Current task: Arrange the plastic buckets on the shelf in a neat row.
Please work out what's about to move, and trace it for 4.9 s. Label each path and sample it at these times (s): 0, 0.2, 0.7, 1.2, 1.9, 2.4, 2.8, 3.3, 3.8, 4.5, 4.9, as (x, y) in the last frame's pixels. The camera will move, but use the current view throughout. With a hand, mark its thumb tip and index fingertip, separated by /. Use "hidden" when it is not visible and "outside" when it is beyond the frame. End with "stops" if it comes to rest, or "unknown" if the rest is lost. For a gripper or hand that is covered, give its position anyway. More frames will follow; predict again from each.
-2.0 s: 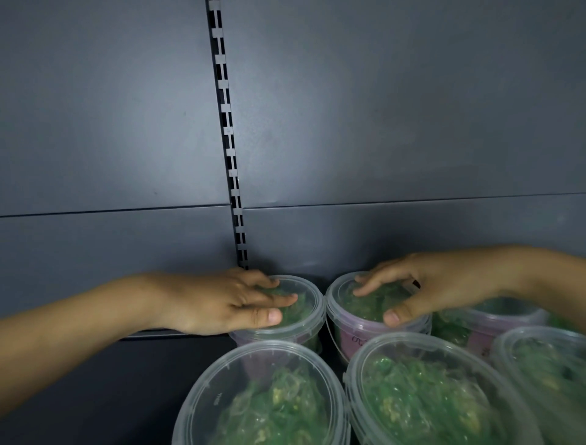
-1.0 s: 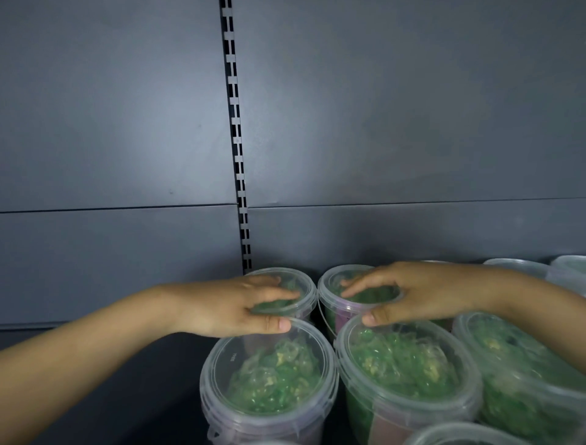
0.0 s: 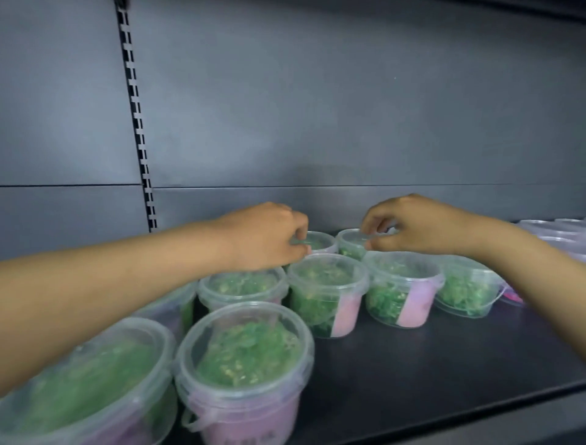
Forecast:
clear bucket of green pods: (403, 289) (408, 290) (414, 296) (406, 292) (407, 294) (407, 290) stops
left hand: (312, 244)/(305, 237) (371, 264)/(353, 251) (349, 301)/(356, 278) (360, 294)/(357, 270) (357, 300)/(361, 271) (334, 239)/(329, 238) (333, 245)/(333, 240) (325, 247)/(325, 237) (313, 252)/(323, 240) (326, 253)/(331, 243) (326, 251)/(330, 242)
right hand: (362, 243)/(359, 233) (400, 274)/(382, 255) (394, 292)/(380, 266) (409, 285)/(393, 269) (421, 293)/(410, 276) (387, 249)/(376, 237) (370, 255)/(354, 242) (363, 245)/(355, 241) (363, 248)/(354, 241) (367, 249)/(362, 246) (371, 249)/(362, 244)

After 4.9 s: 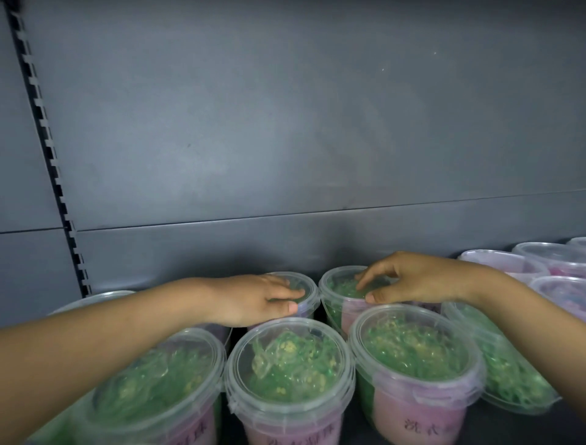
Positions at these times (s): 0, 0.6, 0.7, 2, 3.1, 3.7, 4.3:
left hand: (299, 305)/(309, 287) (283, 322)/(274, 289) (246, 358)/(242, 313) unknown
right hand: (362, 299)/(351, 291) (379, 316)/(372, 293) (396, 345)/(391, 309) unknown

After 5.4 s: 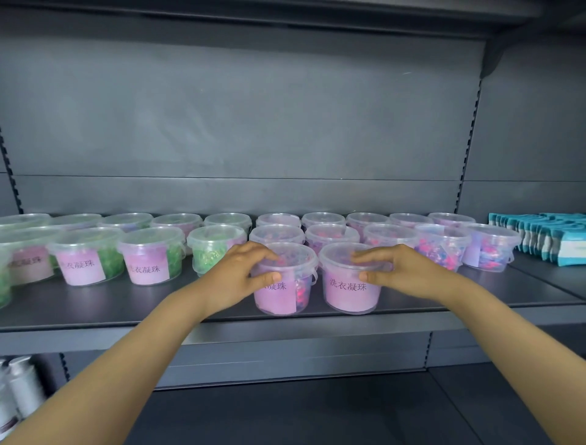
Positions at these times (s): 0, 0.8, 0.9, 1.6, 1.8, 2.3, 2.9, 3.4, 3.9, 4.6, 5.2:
clear bucket of pink and blue pods: (284, 279) (279, 277) (300, 272) stops
clear bucket of pink and blue pods: (277, 236) (277, 236) (277, 236) (277, 236) (271, 245) (271, 249) (272, 249) (268, 245) (266, 241) (273, 239) (273, 239)
left hand: (284, 280)/(280, 258) (296, 275)/(286, 255) (286, 269)/(281, 247) (222, 226)/(222, 225) (232, 233)/(234, 228) (217, 238)/(229, 236) (219, 239)/(229, 233) (219, 244)/(232, 236) (225, 241)/(233, 233) (245, 221)/(243, 220) (234, 218)/(241, 220)
right hand: (356, 277)/(346, 260) (354, 273)/(347, 262) (351, 270)/(346, 263) (273, 229)/(272, 226) (258, 239)/(257, 231) (250, 234)/(260, 238) (252, 240)/(261, 235) (260, 238)/(257, 233) (257, 247)/(256, 239) (273, 222)/(277, 222) (267, 221)/(281, 223)

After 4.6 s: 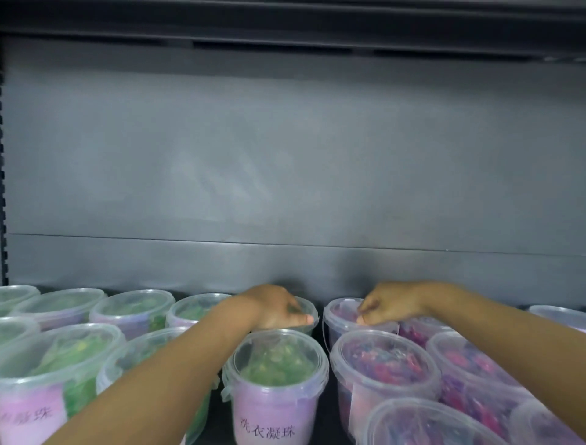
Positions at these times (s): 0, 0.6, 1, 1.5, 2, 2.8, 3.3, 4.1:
left hand: (312, 318)/(304, 310) (294, 312)/(302, 311) (301, 312)/(294, 311) (273, 321)/(280, 315) (292, 310)/(282, 315) (305, 338)/(301, 316) (306, 347)/(301, 315) (312, 316)/(299, 295)
right hand: (356, 320)/(355, 316) (346, 318)/(363, 319) (335, 321)/(367, 324) (354, 322)/(350, 312) (350, 324)/(360, 325) (350, 340)/(347, 319) (353, 340)/(365, 343) (380, 364)/(382, 331)

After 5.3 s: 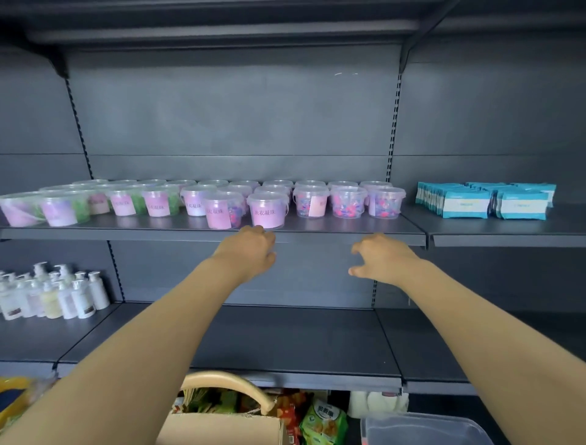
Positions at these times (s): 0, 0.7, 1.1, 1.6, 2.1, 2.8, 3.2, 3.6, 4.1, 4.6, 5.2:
left hand: (272, 247)/(266, 241) (313, 185)/(310, 178) (327, 190)/(322, 186) (310, 198)/(316, 192) (318, 199)/(318, 191) (320, 197)/(319, 190) (315, 198)/(317, 190) (311, 197)/(315, 188) (314, 196)/(318, 191) (323, 189)/(319, 186) (363, 180)/(362, 178)
right hand: (349, 268)/(356, 252) (342, 198)/(344, 189) (331, 196)/(342, 190) (337, 199)/(340, 193) (330, 197)/(339, 193) (336, 197)/(343, 194) (336, 199)/(340, 192) (349, 199)/(345, 193) (342, 198)/(344, 192) (351, 190)/(352, 187) (375, 192)/(378, 189)

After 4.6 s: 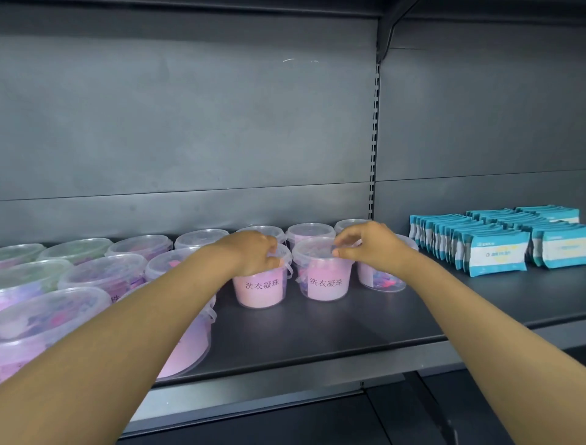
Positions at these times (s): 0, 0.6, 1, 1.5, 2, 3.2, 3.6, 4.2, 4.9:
clear bucket of pink and blue pods: (353, 228) (353, 228) (363, 230) stops
left hand: (283, 255)/(275, 246) (348, 229)/(344, 225) (359, 234)/(362, 230) (364, 229)/(366, 229) (367, 229)/(367, 228) (356, 237)/(364, 232) (349, 230)/(352, 226) (243, 229)/(241, 229) (172, 259)/(186, 245)
right hand: (334, 253)/(334, 246) (372, 250)/(373, 242) (365, 252)/(367, 241) (372, 251)/(383, 245) (381, 260)/(381, 250) (382, 265)/(377, 247) (382, 265)/(377, 248) (325, 256)/(325, 240) (225, 236)/(226, 227)

